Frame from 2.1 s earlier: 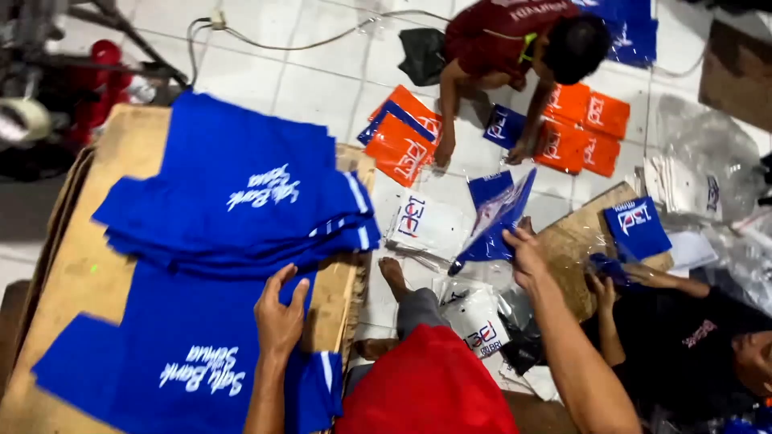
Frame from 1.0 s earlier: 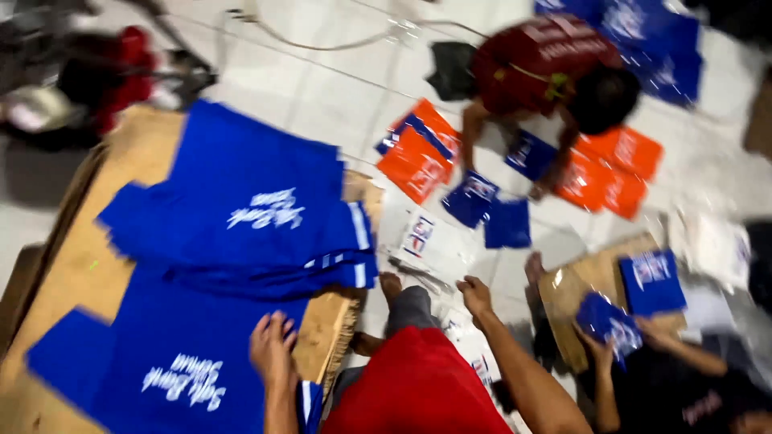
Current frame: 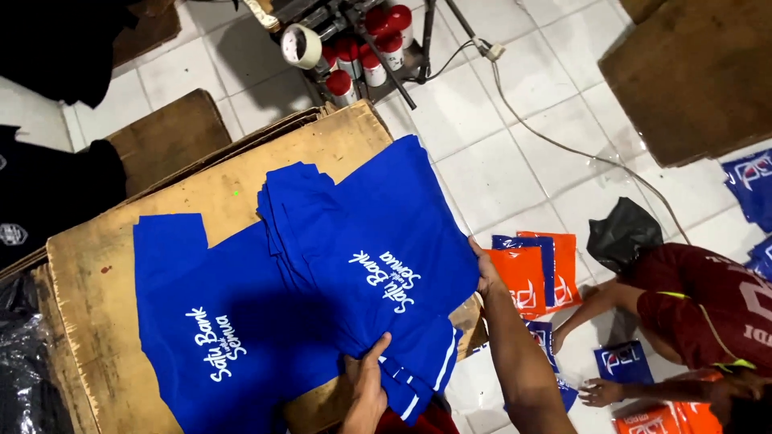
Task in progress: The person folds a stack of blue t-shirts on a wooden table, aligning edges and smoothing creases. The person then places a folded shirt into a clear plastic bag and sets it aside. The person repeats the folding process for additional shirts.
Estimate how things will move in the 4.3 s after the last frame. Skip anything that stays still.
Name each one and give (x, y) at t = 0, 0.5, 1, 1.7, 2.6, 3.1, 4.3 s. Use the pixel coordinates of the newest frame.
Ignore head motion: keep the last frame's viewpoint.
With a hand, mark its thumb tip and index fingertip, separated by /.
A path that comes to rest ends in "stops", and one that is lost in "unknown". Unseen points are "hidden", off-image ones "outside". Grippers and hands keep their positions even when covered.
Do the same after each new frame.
stack of blue t-shirts: (374, 259) (377, 254) (132, 233) (262, 317) (249, 310) stops
blue t-shirt with 130 logo: (386, 253) (382, 248) (125, 212) (270, 318) (278, 324) (261, 315) (242, 326)
left hand: (388, 332)/(366, 332) (304, 298)/(297, 279) outside (206, 421)/(195, 419) (160, 294)/(160, 297) (134, 260)/(132, 266) outside
right hand: (467, 235)/(449, 247) (514, 205)/(538, 168) (362, 157)/(398, 96) (373, 332)/(396, 303) (327, 237)/(328, 226) (315, 209)/(319, 204) (355, 320)/(356, 300)

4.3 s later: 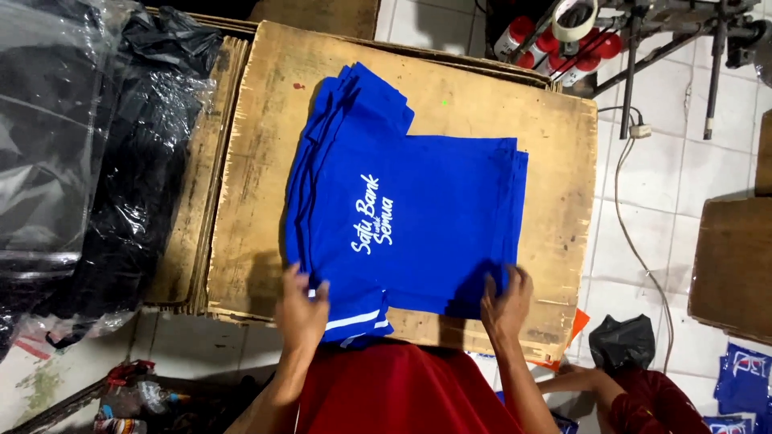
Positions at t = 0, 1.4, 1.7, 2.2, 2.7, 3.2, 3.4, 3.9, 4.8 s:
blue t-shirt with 130 logo: (408, 219) (408, 215) (411, 208) (412, 204) (410, 206) (413, 201) (417, 194) (415, 203) (416, 217)
left hand: (328, 286)/(299, 265) (336, 226)/(341, 234) (331, 238)/(322, 225) (318, 249)/(317, 240) (322, 187)/(311, 178) (371, 106)/(371, 96) (367, 122)/(374, 96) (364, 175)/(370, 151) (512, 307)/(504, 263)
right hand: (489, 277)/(505, 263) (498, 269)/(495, 263) (499, 275)/(511, 259) (495, 263)/(504, 261) (508, 223)/(513, 219) (501, 172)/(504, 164) (508, 174)/(510, 172) (481, 200)/(489, 174) (507, 192)/(513, 182)

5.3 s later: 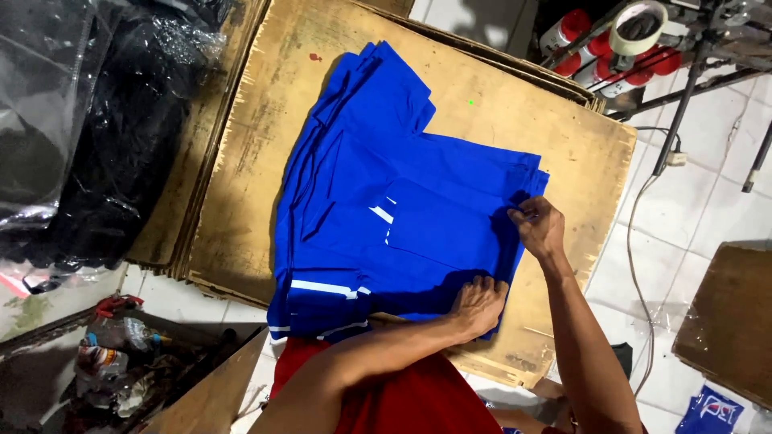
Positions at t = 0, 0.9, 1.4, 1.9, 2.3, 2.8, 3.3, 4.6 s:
left hand: (496, 305)/(496, 291) (309, 173)/(305, 165) (314, 252)/(310, 234) (320, 245)/(313, 227) (318, 249)/(313, 233) (337, 154)/(335, 141) (342, 161)/(340, 152) (327, 266)/(295, 243)
right hand: (509, 213)/(519, 210) (510, 243)/(510, 241) (474, 281)/(478, 272) (482, 264)/(483, 259) (496, 212)/(503, 197) (512, 209)/(502, 196) (503, 216)/(497, 197) (451, 253)/(475, 224)

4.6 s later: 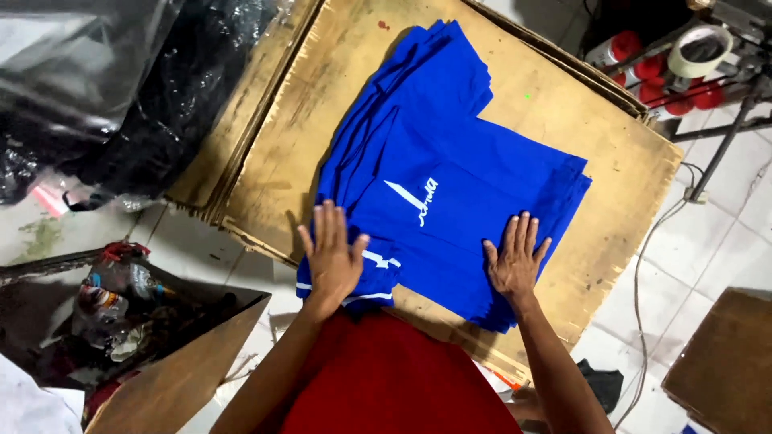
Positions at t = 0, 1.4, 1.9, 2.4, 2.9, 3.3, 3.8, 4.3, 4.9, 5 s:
blue t-shirt with 130 logo: (444, 211) (447, 211) (445, 210) (412, 201) (400, 188) (400, 188) (400, 189) (402, 187) (422, 197) (426, 196)
left hand: (366, 234)/(339, 206) (519, 299)/(516, 287) (509, 284)/(507, 274) (363, 220)/(367, 212) (353, 218)/(345, 212) (352, 219)/(340, 217) (355, 217)/(339, 210) (422, 244)/(403, 242) (419, 242)/(422, 253) (430, 248)/(434, 257)
right hand: (484, 243)/(512, 218) (542, 203)/(552, 187) (548, 199)/(556, 189) (411, 122)/(417, 123) (397, 121)/(395, 111) (397, 121)/(393, 108) (409, 121)/(406, 104) (451, 157)/(455, 144) (468, 158)/(465, 149) (471, 160)/(470, 152)

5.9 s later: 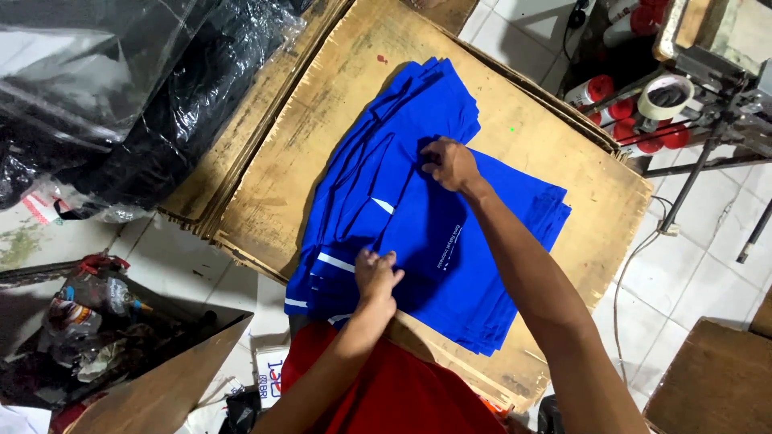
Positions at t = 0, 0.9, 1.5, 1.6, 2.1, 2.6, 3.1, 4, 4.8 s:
blue t-shirt with 130 logo: (416, 215) (417, 217) (474, 220) (463, 240) (452, 237) (449, 237) (456, 231) stops
left hand: (393, 250)/(367, 250) (381, 248)/(358, 236) (405, 235)/(411, 214) (392, 257)/(415, 230) (422, 218)/(410, 212) (422, 167)/(418, 160) (421, 187)/(408, 185) (412, 214)/(410, 210) (425, 165)/(425, 158)
right hand: (423, 167)/(421, 153) (431, 172)/(428, 155) (542, 259)/(537, 245) (520, 273)/(514, 256) (512, 216)/(515, 217) (511, 198)/(519, 195) (525, 204)/(535, 201) (500, 251)/(503, 252) (525, 194)/(527, 193)

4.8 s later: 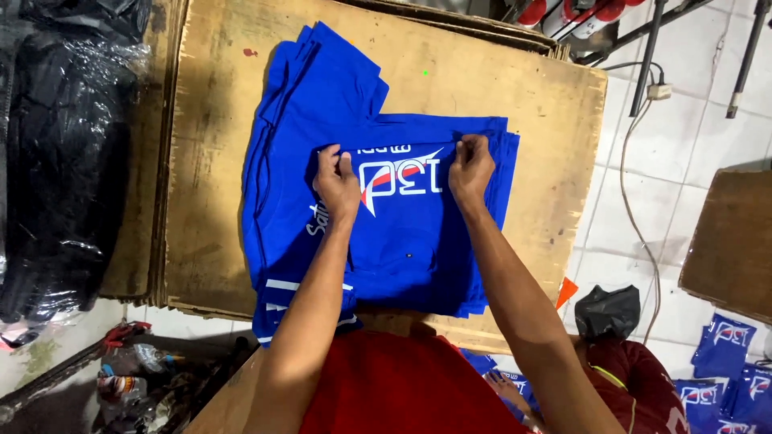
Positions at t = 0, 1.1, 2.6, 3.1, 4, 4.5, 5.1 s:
blue t-shirt with 130 logo: (403, 210) (402, 206) (387, 219) stops
clear plastic bag: hidden hidden outside outside outside outside (53, 238)
left hand: (342, 153)/(339, 147) (395, 212)/(377, 183) (130, 281)/(75, 289) (134, 344)/(125, 325) outside outside outside
right hand: (463, 141)/(465, 139) (413, 197)/(431, 167) (391, 220)/(404, 200) outside/(39, 114) outside outside (279, 229)/(312, 200)

